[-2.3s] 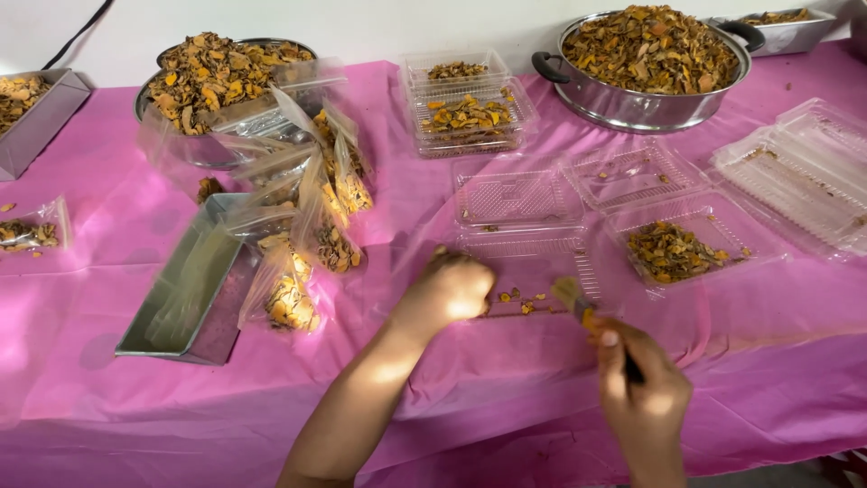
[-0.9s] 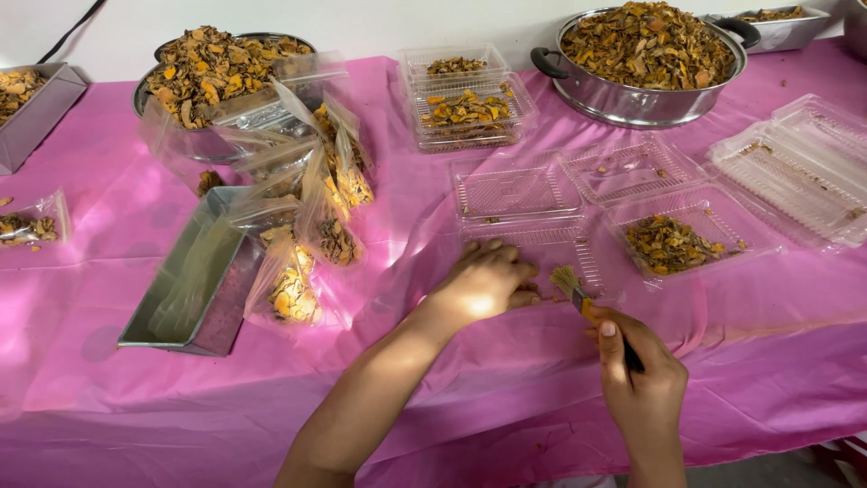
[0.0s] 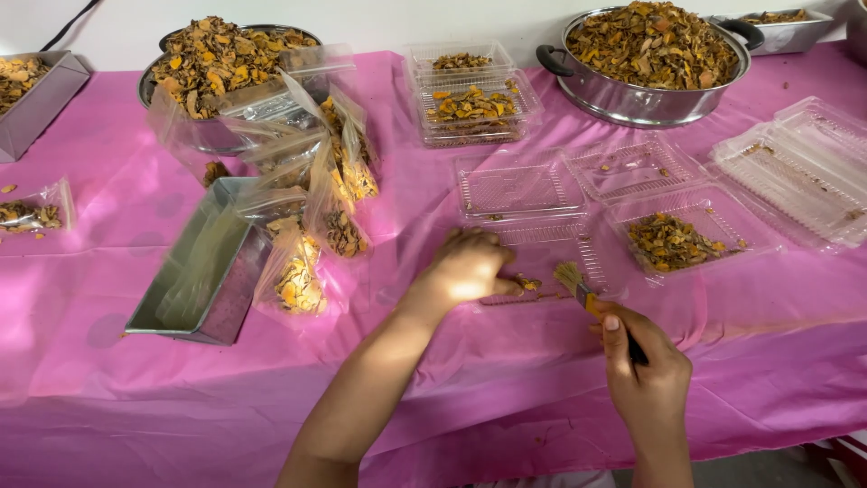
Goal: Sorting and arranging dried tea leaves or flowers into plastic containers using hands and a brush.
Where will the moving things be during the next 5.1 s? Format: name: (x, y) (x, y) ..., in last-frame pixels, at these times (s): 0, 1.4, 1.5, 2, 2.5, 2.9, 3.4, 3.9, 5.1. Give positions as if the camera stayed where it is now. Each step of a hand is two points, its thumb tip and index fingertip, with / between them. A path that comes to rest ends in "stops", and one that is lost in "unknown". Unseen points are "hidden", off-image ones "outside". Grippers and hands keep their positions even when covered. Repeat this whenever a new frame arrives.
yellow-handled paintbrush: (595, 306) (573, 300) (589, 293) (750, 340) (720, 346) (636, 282) (648, 296) (617, 266) hidden
bunch of dried orange-brown pieces: (526, 283) (520, 233) (517, 234) (631, 191) (686, 183) hidden hidden hidden hidden
left hand: (519, 292)/(504, 268) (523, 228)/(532, 221) (523, 230)/(530, 226) (638, 191)/(637, 205) (680, 189)/(680, 198) (530, 286)/(521, 271) (539, 304)/(530, 279) (531, 311)/(529, 276) (526, 309)/(515, 285)
right hand: (611, 321)/(600, 306) (614, 313)/(588, 311) (625, 319)/(600, 316) (828, 388)/(783, 362) (785, 383)/(747, 362) (649, 311)/(639, 294) (667, 314)/(658, 303) (622, 234)/(630, 249) (586, 248)/(618, 268)

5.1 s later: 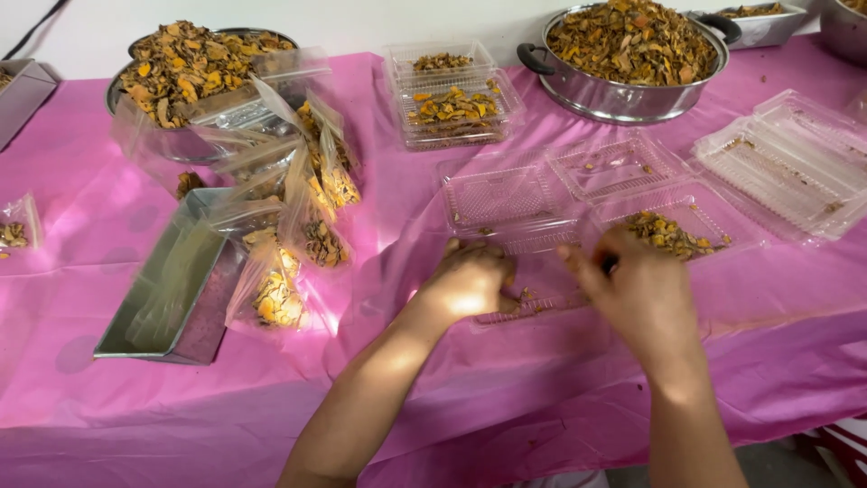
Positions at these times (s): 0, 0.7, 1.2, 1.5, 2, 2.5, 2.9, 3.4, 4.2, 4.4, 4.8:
yellow-handled paintbrush: hidden (576, 277) (565, 274) (575, 278) (568, 305) (604, 270) (586, 277) (586, 275) (591, 273) (601, 266) (570, 277)
pinch of small dried crumbs: (528, 301) (528, 301) (528, 301) (528, 301) (528, 301) (528, 301) (531, 295) (529, 299) (532, 257) (533, 248) (526, 229)
left hand: (513, 312)/(501, 287) (519, 298)/(505, 289) (500, 275)/(501, 280) (497, 281)/(499, 285) (507, 294)/(509, 290) (501, 299)/(498, 289) (521, 299)/(531, 287) (530, 299)/(542, 294) (533, 280)/(547, 269) (541, 245)/(546, 235) (528, 229)/(536, 215)
right hand: (570, 249)/(602, 268) (567, 236)/(589, 261) (590, 216)/(593, 253) (614, 225)/(613, 257) (578, 314)/(592, 323) (659, 275)/(641, 288) (623, 282)/(610, 288) (626, 280)/(612, 287) (636, 280)/(622, 286) (645, 299)/(629, 298) (616, 302)/(606, 302)

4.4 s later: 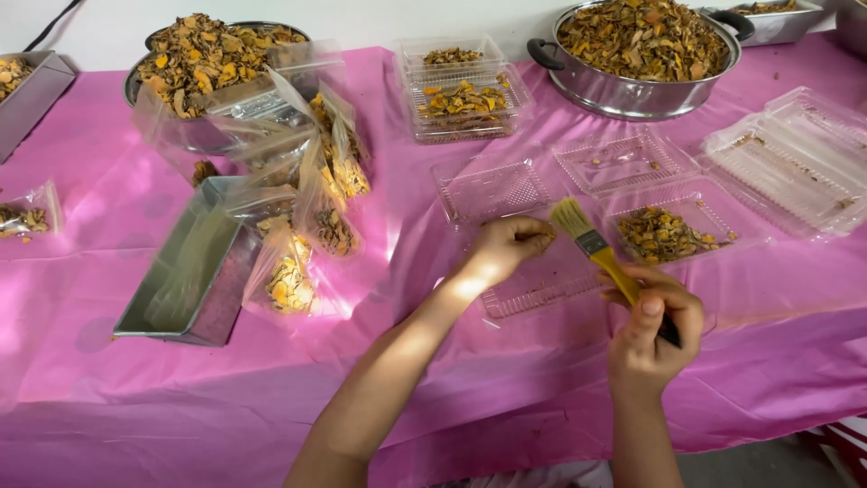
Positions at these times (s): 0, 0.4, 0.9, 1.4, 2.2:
yellow-handled paintbrush: (607, 259) (576, 269) (671, 316) (848, 410) (748, 374)
pinch of small dried crumbs: (539, 241) (532, 223) (550, 211) hidden hidden
left hand: (547, 240)/(553, 230) (534, 223)/(543, 210) (559, 207)/(565, 197) (672, 181)/(692, 185) (500, 283)/(510, 277)
right hand: (650, 292)/(634, 292) (621, 295)/(611, 294) (724, 339)/(705, 337) outside/(852, 420) (848, 414)/(811, 407)

